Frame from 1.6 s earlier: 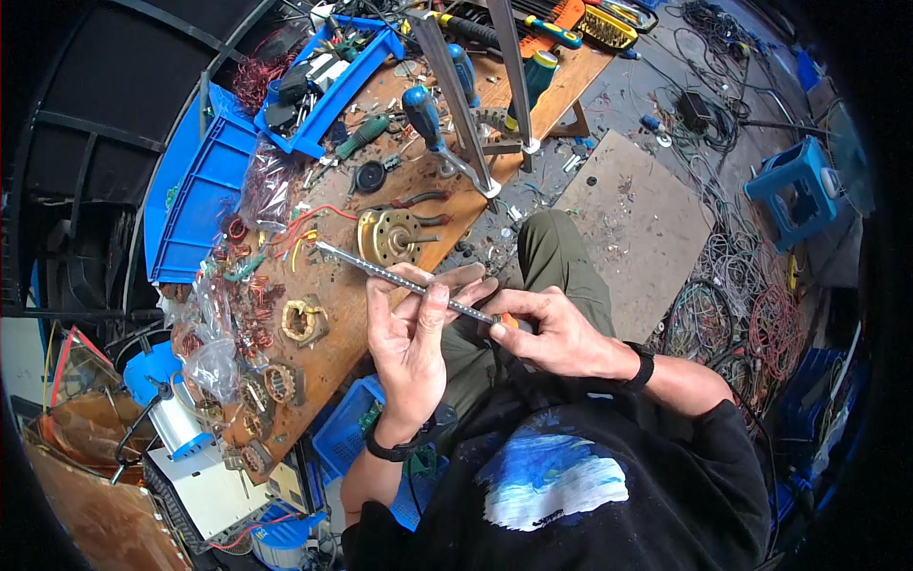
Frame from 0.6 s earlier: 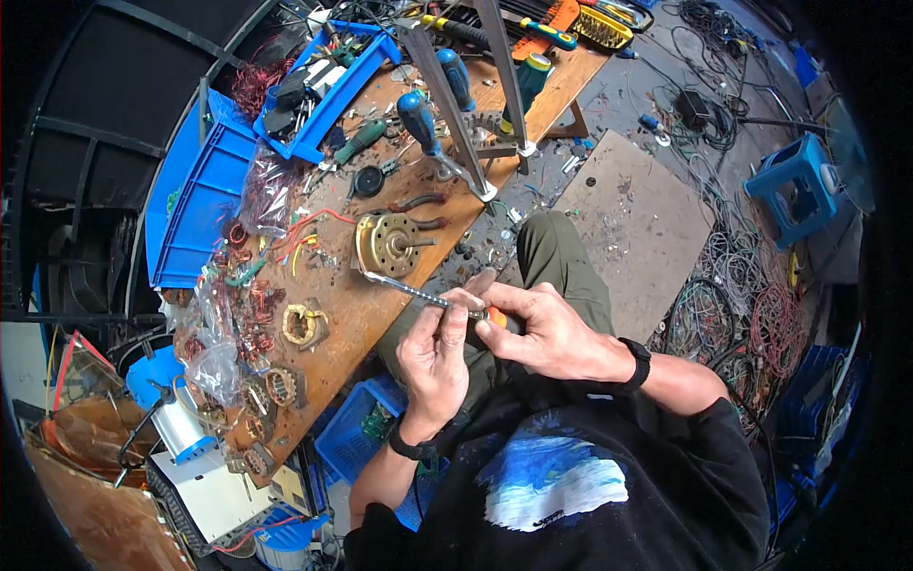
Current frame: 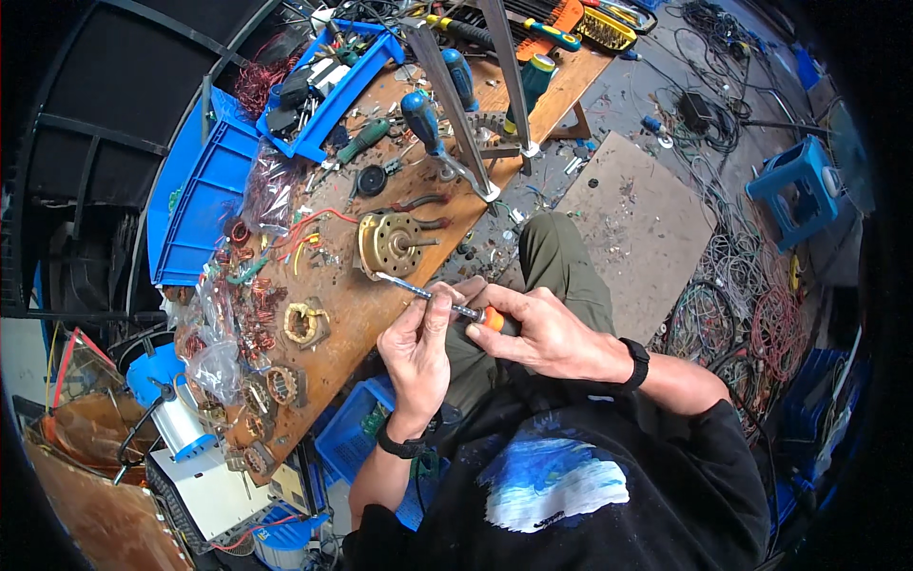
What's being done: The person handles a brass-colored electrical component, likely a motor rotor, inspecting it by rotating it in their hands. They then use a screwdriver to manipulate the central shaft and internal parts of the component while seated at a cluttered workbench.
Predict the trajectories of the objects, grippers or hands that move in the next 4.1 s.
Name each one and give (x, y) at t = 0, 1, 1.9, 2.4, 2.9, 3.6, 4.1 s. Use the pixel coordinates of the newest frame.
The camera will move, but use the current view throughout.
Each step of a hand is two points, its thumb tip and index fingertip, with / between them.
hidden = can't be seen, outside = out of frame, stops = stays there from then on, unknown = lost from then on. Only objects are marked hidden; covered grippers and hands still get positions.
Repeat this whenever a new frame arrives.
orange and black screwdriver: (482, 315) (465, 234) (433, 227) (453, 231) (447, 230) (433, 235) (440, 236)
left hand: (439, 298)/(455, 296) (412, 279)/(398, 207) (412, 279)/(395, 209) stops
right hand: (469, 336)/(478, 317) (491, 250)/(478, 228) (431, 226)/(456, 220) (454, 234)/(471, 230) (456, 240)/(468, 227) (434, 228)/(452, 256) (444, 249)/(439, 232)

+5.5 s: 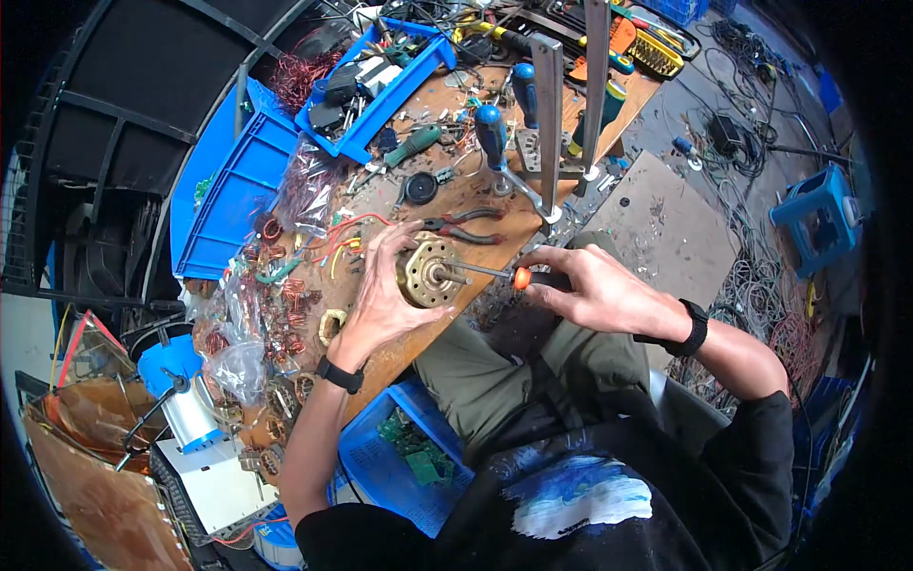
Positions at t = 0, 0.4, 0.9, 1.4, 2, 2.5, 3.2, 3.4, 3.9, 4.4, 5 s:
orange and black screwdriver: (518, 277) (519, 271) (527, 261) (520, 251) (529, 258) (528, 253) (533, 247) (564, 253) (453, 220) (430, 208) (430, 208)
brass-colored electric motor: (428, 271) (434, 268) (441, 262) (445, 256) (453, 264) (453, 272) (452, 261) (444, 255) (407, 290) (409, 342) (428, 334)
left hand: (448, 308)/(415, 233) (456, 304)/(429, 228) (463, 300)/(443, 223) (462, 297)/(453, 222) (462, 297)/(463, 227) (462, 295)/(463, 225) (465, 294)/(458, 217) (455, 286)/(438, 217) (440, 308)/(380, 261) (454, 356)/(394, 334) (444, 360)/(372, 310)
right hand: (537, 291)/(528, 262) (537, 286)/(529, 256) (531, 259)/(532, 269) (520, 248)/(519, 261) (525, 256)/(554, 279) (531, 262)/(545, 270) (547, 266)/(555, 247) (570, 269)/(577, 260) (486, 236)/(463, 207) (446, 280)/(439, 263) (478, 309)/(433, 298)

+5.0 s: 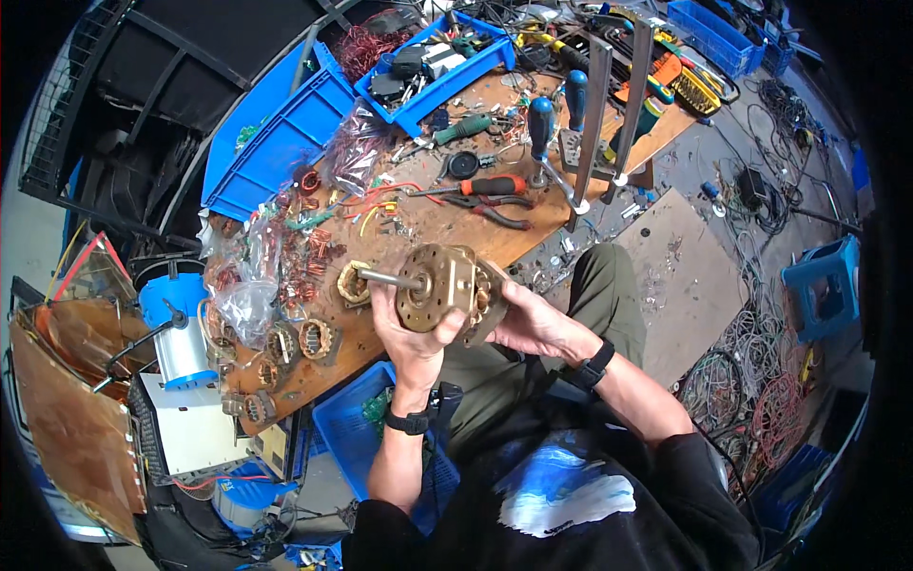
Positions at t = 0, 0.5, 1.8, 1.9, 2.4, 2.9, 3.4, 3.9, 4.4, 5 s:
brass-colored electric motor: (449, 291) (467, 300) (486, 306) (490, 308) (501, 319) (516, 324) (497, 319) (505, 321) (503, 319) (476, 315)
left hand: (463, 312)/(401, 259) (413, 279)/(444, 267) (425, 316)/(449, 281) (432, 314)/(448, 281) (461, 328)/(438, 275) (519, 353)/(465, 286) (475, 344)/(419, 285) (509, 347)/(452, 292) (494, 342)/(431, 271) (409, 319)/(417, 276)
right hand: (501, 275)/(458, 265) (468, 327)/(494, 283) (488, 328)/(518, 298) (491, 330)/(518, 300) (515, 343)/(522, 295) (546, 344)/(520, 299) (550, 291)/(502, 286) (549, 276)/(496, 341) (549, 275)/(490, 320) (531, 281)/(490, 315)

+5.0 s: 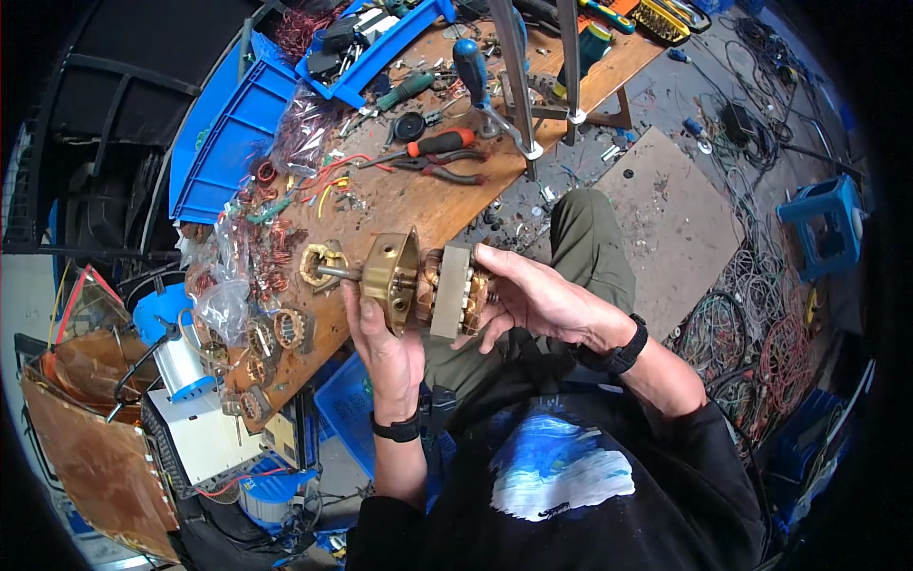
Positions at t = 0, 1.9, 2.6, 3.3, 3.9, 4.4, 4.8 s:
brass-colored electric motor: (427, 287) (415, 262) (410, 246) (382, 232) (392, 236) stops
left hand: (352, 303)/(366, 254) (381, 269)/(410, 231) (382, 259)/(415, 224) (337, 250)/(373, 216) (350, 253)/(369, 222) (353, 250)/(382, 219) (351, 254)/(379, 220)
right hand: (478, 243)/(446, 283) (439, 282)/(436, 222) (422, 251)/(416, 207) (409, 249)/(400, 200) (435, 237)/(432, 215) (434, 242)/(434, 224) (439, 244)/(437, 223)

